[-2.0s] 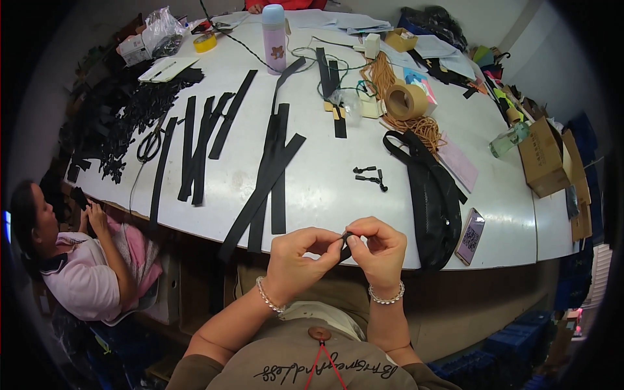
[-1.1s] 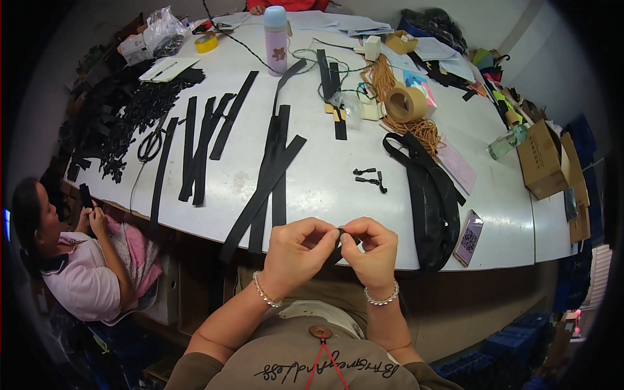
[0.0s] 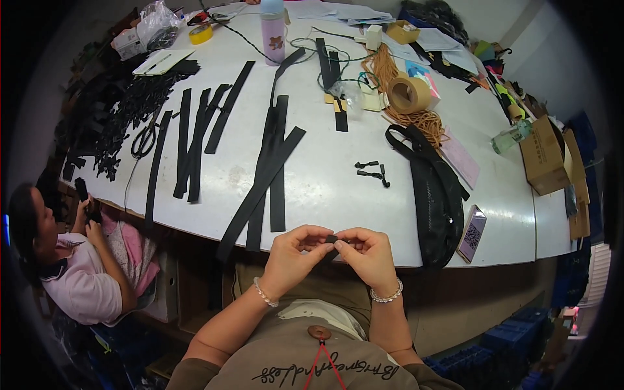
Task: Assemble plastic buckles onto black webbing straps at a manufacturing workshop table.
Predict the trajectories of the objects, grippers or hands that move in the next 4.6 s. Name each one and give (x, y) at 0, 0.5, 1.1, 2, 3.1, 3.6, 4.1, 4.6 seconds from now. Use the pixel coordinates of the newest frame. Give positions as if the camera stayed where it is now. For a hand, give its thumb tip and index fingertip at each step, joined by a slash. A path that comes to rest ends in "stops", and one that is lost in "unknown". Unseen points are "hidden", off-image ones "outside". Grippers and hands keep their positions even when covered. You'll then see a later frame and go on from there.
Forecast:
left hand: (331, 246)/(331, 235) (334, 246)/(332, 233) (333, 247)/(331, 239) (333, 239)/(331, 235) (326, 233)/(331, 224) (324, 238)/(331, 233) (325, 244)/(331, 239) (325, 244)/(331, 241)
right hand: (338, 245)/(337, 239) (339, 240)/(340, 233) (340, 241)/(338, 234) (343, 234)/(340, 230) (340, 236)/(341, 236) (337, 242)/(341, 246) (336, 248)/(341, 252) (333, 250)/(340, 255)

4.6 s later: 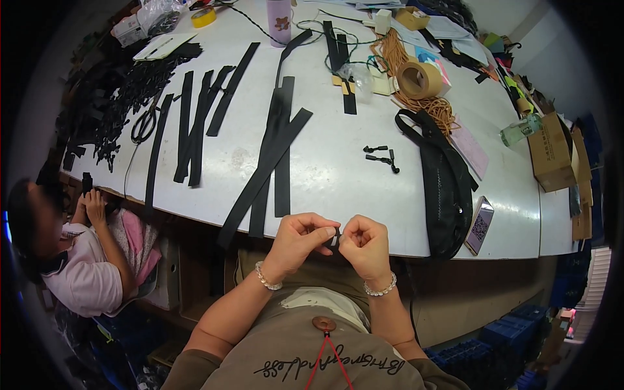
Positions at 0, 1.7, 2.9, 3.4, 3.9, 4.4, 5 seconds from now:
black zipper tape strip: (332, 245) (322, 239) (320, 243) (321, 250) (320, 252) (319, 249) (316, 254)
black zipper slider with pull tab: (337, 235) (326, 228) (323, 231) (325, 240) (324, 242) (322, 235) (321, 243)
left hand: (332, 231)/(338, 228) (319, 226)/(324, 223) (317, 232)/(321, 227) (319, 238)/(325, 234) (319, 241)/(323, 240) (316, 236)/(320, 231) (314, 244)/(319, 238)
right hand: (340, 237)/(347, 243) (333, 233)/(332, 234) (331, 235)/(332, 238) (330, 241)/(337, 243) (330, 245)/(337, 247) (331, 242)/(332, 241) (327, 250)/(330, 251)

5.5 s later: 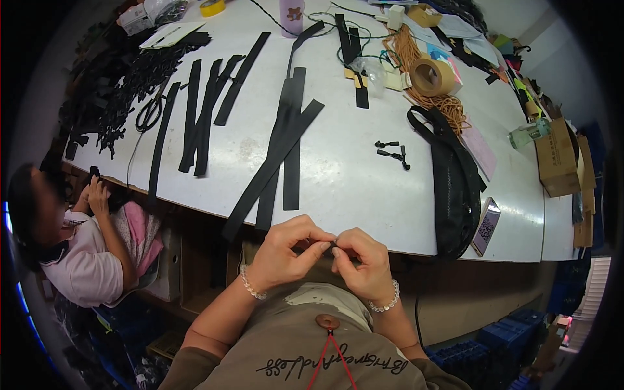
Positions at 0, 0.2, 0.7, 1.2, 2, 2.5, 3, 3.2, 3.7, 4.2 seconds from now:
black zipper slider with pull tab: (332, 244) (332, 246) (334, 233) (334, 232) (331, 232) (330, 233) (332, 238) (336, 225) (330, 236) (331, 243)
left hand: (326, 245)/(332, 240) (325, 246)/(331, 242) (330, 244)/(333, 232) (328, 245)/(330, 234) (328, 253)/(328, 245) (332, 251)/(333, 243) (327, 246)/(328, 235) (323, 237)/(326, 228) (324, 236)/(324, 234) (326, 244)/(323, 243)

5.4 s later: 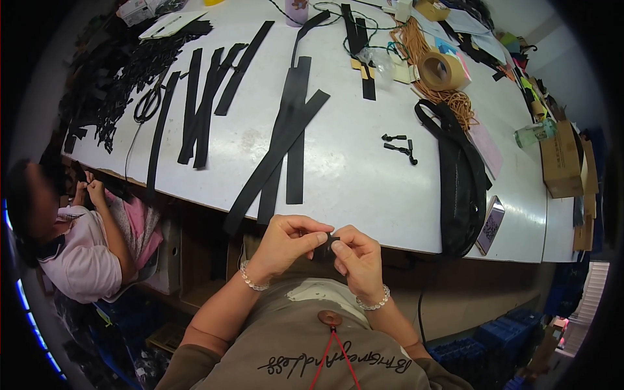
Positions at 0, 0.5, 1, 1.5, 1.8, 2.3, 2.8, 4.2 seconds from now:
black zipper tape strip: (325, 252) (325, 258) (324, 258) (331, 255) (332, 248) (333, 251) (337, 253) (340, 259)
black zipper slider with pull tab: (331, 238) (330, 243) (329, 245) (334, 238) (335, 237) (335, 236) (334, 225) (341, 235)
left hand: (326, 237)/(331, 231) (326, 241)/(331, 239) (325, 243)/(331, 241) (326, 243)/(331, 235) (326, 243)/(331, 233) (330, 251)/(331, 244) (334, 254)/(335, 244) (334, 262)/(330, 255)
right hand: (335, 246)/(334, 248) (334, 253)/(336, 255) (333, 254)/(335, 257) (340, 245)/(340, 246) (342, 243)/(342, 241) (343, 246)/(343, 247) (346, 246)/(344, 246) (350, 256)/(348, 253)

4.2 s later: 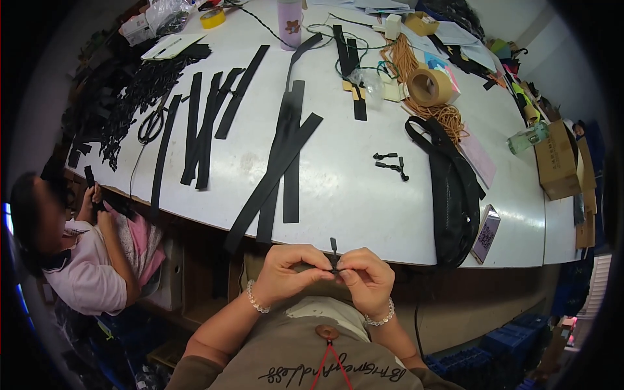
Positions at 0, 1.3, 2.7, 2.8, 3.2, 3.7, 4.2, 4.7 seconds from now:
black zipper tape strip: (333, 273) (332, 277) (330, 276) (329, 275) (336, 288) (338, 283) (331, 273) (332, 274)
black zipper slider with pull tab: (334, 251) (336, 267) (336, 264) (336, 263) (342, 271) (342, 271) (336, 264) (337, 265)
left hand: (328, 276)/(324, 270) (334, 267)/(334, 265) (332, 259)/(334, 263) (331, 260)/(333, 264) (331, 284)/(331, 280) (333, 280)/(334, 276) (331, 264)/(332, 265) (330, 262)/(334, 263)

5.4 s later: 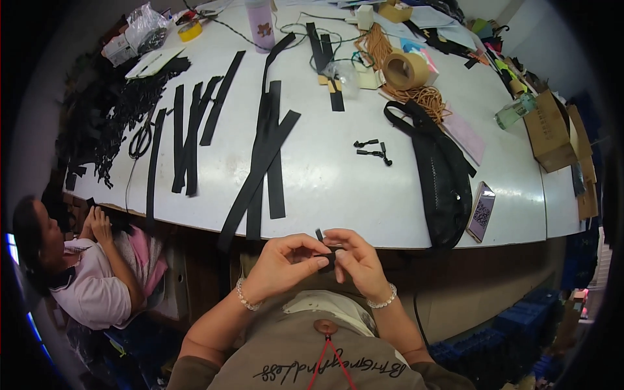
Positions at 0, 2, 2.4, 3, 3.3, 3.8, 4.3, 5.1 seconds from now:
black zipper tape strip: (328, 262) (319, 269) (312, 277) (313, 255) (310, 255) (316, 253) (318, 240) (320, 230)
black zipper slider with pull tab: (321, 238) (314, 242) (308, 262) (313, 238) (311, 234) (315, 230) hidden hidden
left hand: (324, 264)/(327, 253) (319, 228)/(317, 238) (311, 228)/(309, 240) (311, 229)/(317, 226) (310, 223)/(312, 225) (311, 219)/(315, 220) (308, 204)/(309, 188) (310, 189)/(310, 181)
right hand: (342, 251)/(329, 243) (318, 247)/(311, 246) (315, 266)/(308, 261) (319, 241)/(311, 235) (316, 241)/(309, 237) (320, 237)/(313, 235) (318, 217)/(313, 218) (319, 200)/(313, 199)

